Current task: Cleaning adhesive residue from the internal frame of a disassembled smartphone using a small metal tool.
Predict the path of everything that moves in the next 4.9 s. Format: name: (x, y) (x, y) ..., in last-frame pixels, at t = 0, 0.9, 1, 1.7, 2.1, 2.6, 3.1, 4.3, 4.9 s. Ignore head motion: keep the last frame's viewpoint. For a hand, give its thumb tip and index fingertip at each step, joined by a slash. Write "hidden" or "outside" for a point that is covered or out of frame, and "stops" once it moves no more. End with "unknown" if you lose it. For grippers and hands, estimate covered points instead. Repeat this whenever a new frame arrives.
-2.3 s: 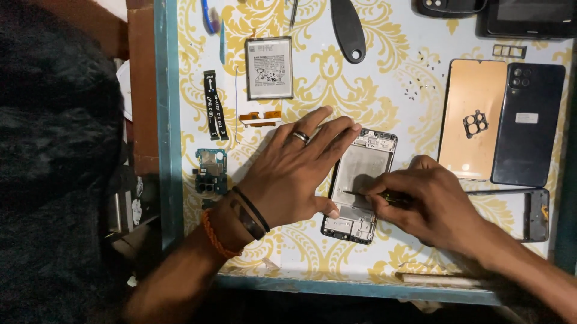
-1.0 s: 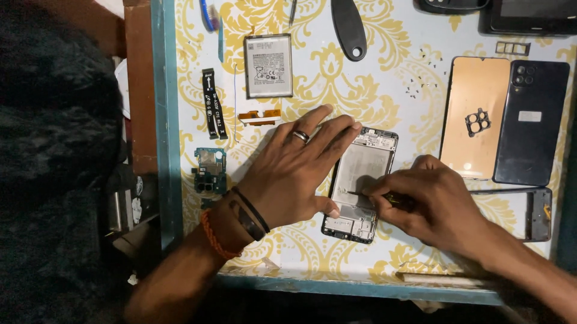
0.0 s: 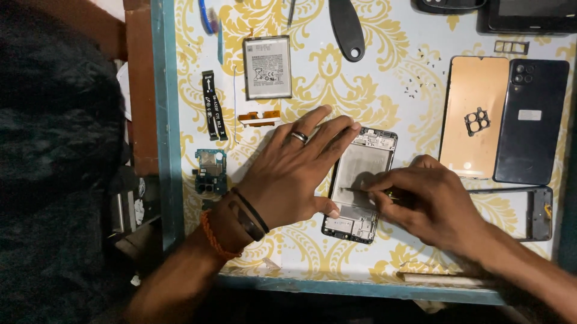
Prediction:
yellow-handled screwdriver: (388, 193) (383, 197) (383, 198) (384, 201) (381, 197) (384, 200) (406, 197) (505, 137) outside
left hand: (341, 218)/(356, 127) (340, 216)/(354, 129) (338, 216)/(354, 129) (338, 217)/(356, 129) (336, 216)/(356, 128) (337, 217)/(357, 128) (339, 215)/(356, 128) (350, 148)/(341, 159) (385, 175)/(343, 182)
right hand: (372, 201)/(365, 191) (368, 207)/(362, 196) (367, 208)/(362, 199) (366, 208)/(359, 197) (366, 205)/(361, 195) (368, 208)/(362, 202) (385, 201)/(374, 192) (530, 151)/(503, 136) outside

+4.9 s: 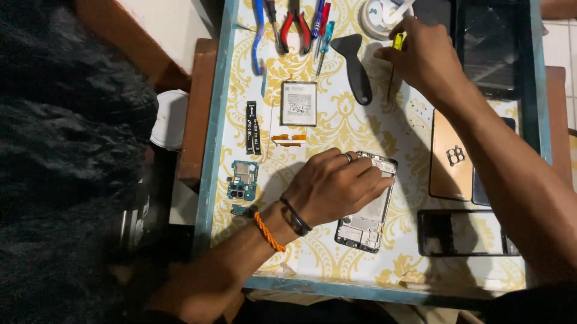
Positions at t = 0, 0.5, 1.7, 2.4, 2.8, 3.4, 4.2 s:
yellow-handled screwdriver: (395, 61) (384, 73) stops
red-handled screwdriver: (322, 29) (319, 27) (410, 148) (443, 174) (408, 192) (397, 196) (394, 202)
left hand: (395, 181)/(364, 185) (387, 181)/(364, 186) (377, 153)/(378, 130) (367, 248)/(396, 161) (342, 249)/(382, 162) (351, 245)/(372, 156) (351, 246)/(371, 154)
right hand: (380, 53)/(396, 35) (330, 27)/(324, 20) (413, 160)/(391, 150) (454, 186)/(460, 182) (405, 205)/(401, 199) (388, 206)/(389, 206) (387, 209)/(385, 208)

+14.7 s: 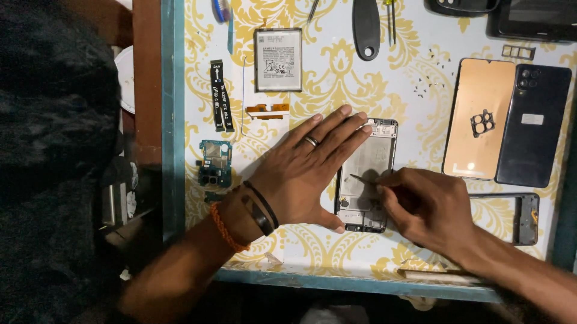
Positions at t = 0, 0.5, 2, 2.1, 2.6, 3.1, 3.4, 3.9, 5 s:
red-handled screwdriver: (388, 189) (387, 189) (389, 191) (386, 193) (390, 192) (387, 196) (390, 194) (388, 192) (452, 155)
left hand: (342, 234)/(368, 130) (342, 234)/(370, 129) (341, 235)/(369, 131) (341, 236)/(368, 130) (342, 234)/(371, 129) (340, 234)/(371, 130) (341, 235)/(370, 131) (343, 234)/(370, 130) (362, 131)/(341, 137)
right hand: (383, 187)/(380, 188) (382, 188)/(380, 192) (386, 189)/(380, 193) (379, 193)/(375, 193) (385, 191)/(389, 201) (378, 196)/(381, 201) (382, 194)/(388, 202) (382, 194)/(386, 201) (445, 149)/(444, 153)

